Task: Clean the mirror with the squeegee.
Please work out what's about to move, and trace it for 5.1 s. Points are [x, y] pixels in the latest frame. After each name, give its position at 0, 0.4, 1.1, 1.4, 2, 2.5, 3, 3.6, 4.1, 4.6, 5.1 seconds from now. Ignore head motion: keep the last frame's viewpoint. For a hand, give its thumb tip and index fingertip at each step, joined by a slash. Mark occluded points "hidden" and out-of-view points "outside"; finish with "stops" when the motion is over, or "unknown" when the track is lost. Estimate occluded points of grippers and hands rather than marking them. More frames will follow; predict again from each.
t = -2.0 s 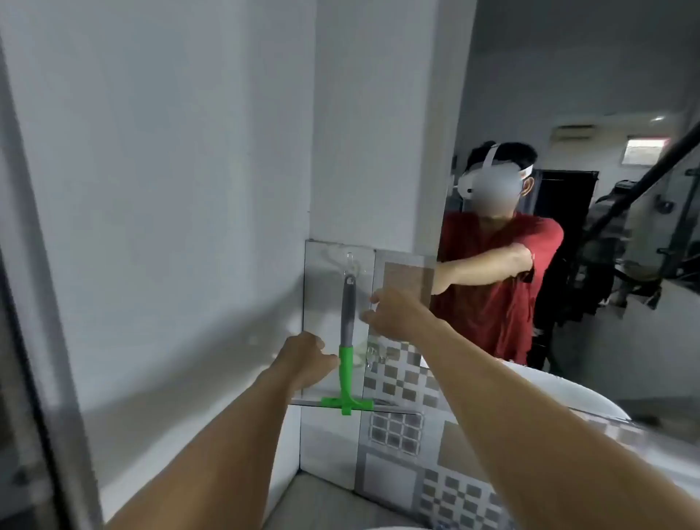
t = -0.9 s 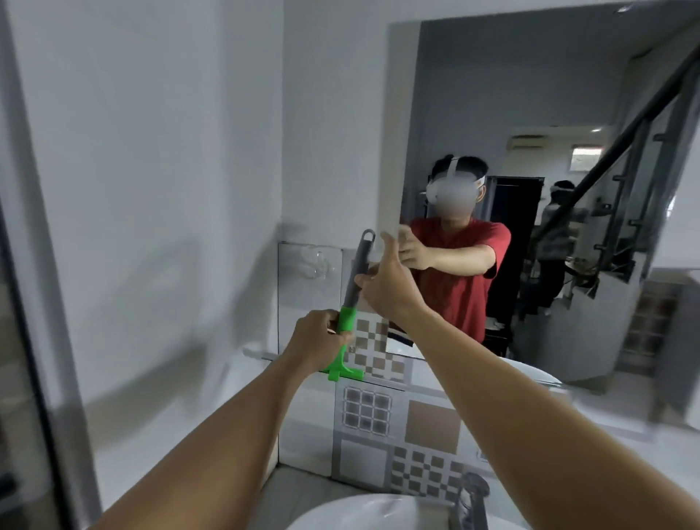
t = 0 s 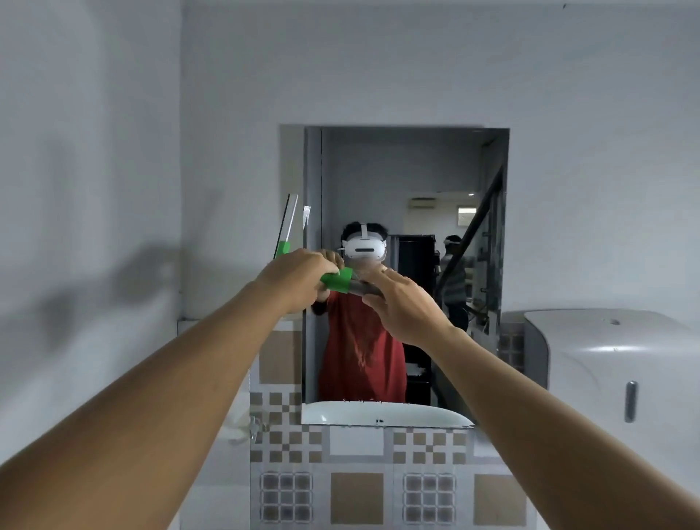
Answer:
green and grey squeegee: [331, 281] [345, 212] [348, 206] [403, 187] [465, 202] [460, 231] [406, 259] [365, 282] [425, 267] [472, 272] [439, 303]
left hand: [318, 289]/[328, 287] [350, 354]/[351, 310] [326, 377]/[350, 318] [324, 373]/[349, 316] [325, 368]/[350, 314] [327, 367]/[348, 314] [320, 379]/[335, 330] [314, 377]/[333, 330] [313, 379]/[333, 330] [319, 371]/[335, 326] [314, 374]/[330, 331]
right hand: [362, 295]/[361, 281] [391, 221]/[378, 204] [394, 210]/[366, 186] [450, 204]/[426, 176] [497, 247]/[489, 207] [460, 278]/[474, 242] [381, 292]/[411, 263] [383, 325]/[380, 280] [485, 294]/[446, 251] [499, 315]/[493, 270] [418, 346]/[452, 305]

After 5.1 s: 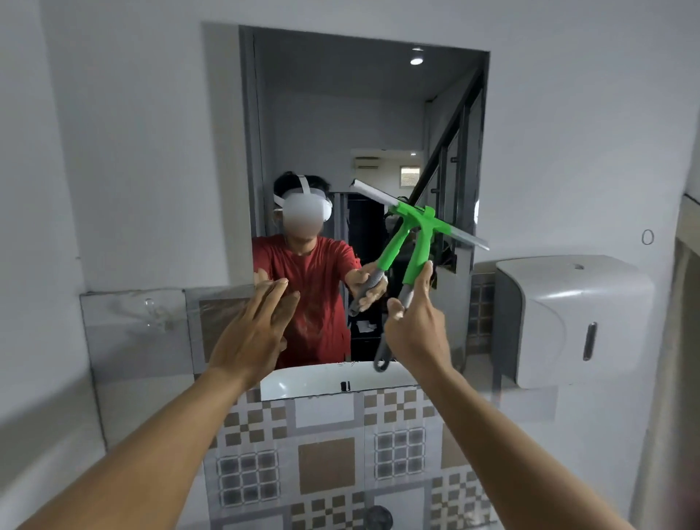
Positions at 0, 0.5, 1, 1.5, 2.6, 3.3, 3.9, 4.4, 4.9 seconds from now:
green and grey squeegee: [419, 256] [342, 260] [380, 247] [452, 254] [353, 338] [425, 335] [431, 388] [399, 396] [325, 413]
left hand: [273, 347]/[289, 296] [279, 350]/[287, 298] [282, 330]/[284, 308] [294, 208]/[306, 162] [281, 210]/[305, 165] [292, 243]/[294, 202] [291, 244]/[295, 207] [288, 243]/[304, 201] [284, 244]/[303, 202]
right hand: [396, 305]/[433, 257] [324, 312]/[356, 261] [422, 286]/[406, 233] [487, 298]/[476, 247] [392, 381]/[378, 332] [459, 385]/[452, 331] [434, 445]/[451, 392] [365, 439]/[395, 400] [283, 462]/[334, 416]

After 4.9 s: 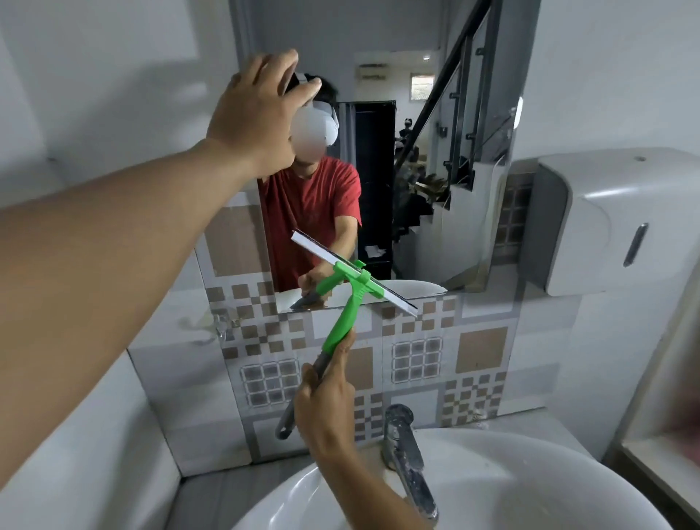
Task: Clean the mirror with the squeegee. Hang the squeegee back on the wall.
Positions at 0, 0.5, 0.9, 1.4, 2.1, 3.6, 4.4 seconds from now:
green and grey squeegee: [345, 322] [333, 332] [341, 355] [342, 377] [404, 384] [296, 442] [181, 355]
left hand: [288, 138]/[308, 81] [288, 139]/[307, 78] [293, 140]/[307, 76] [302, 136]/[307, 78] [367, 239]/[375, 219] [289, 402]/[275, 343] [175, 329]/[159, 287]
right hand: [305, 367]/[354, 325] [312, 384]/[350, 337] [334, 418]/[362, 359] [344, 449]/[363, 376] [448, 409]/[453, 402] [286, 336]/[286, 220] [168, 296]/[157, 230]

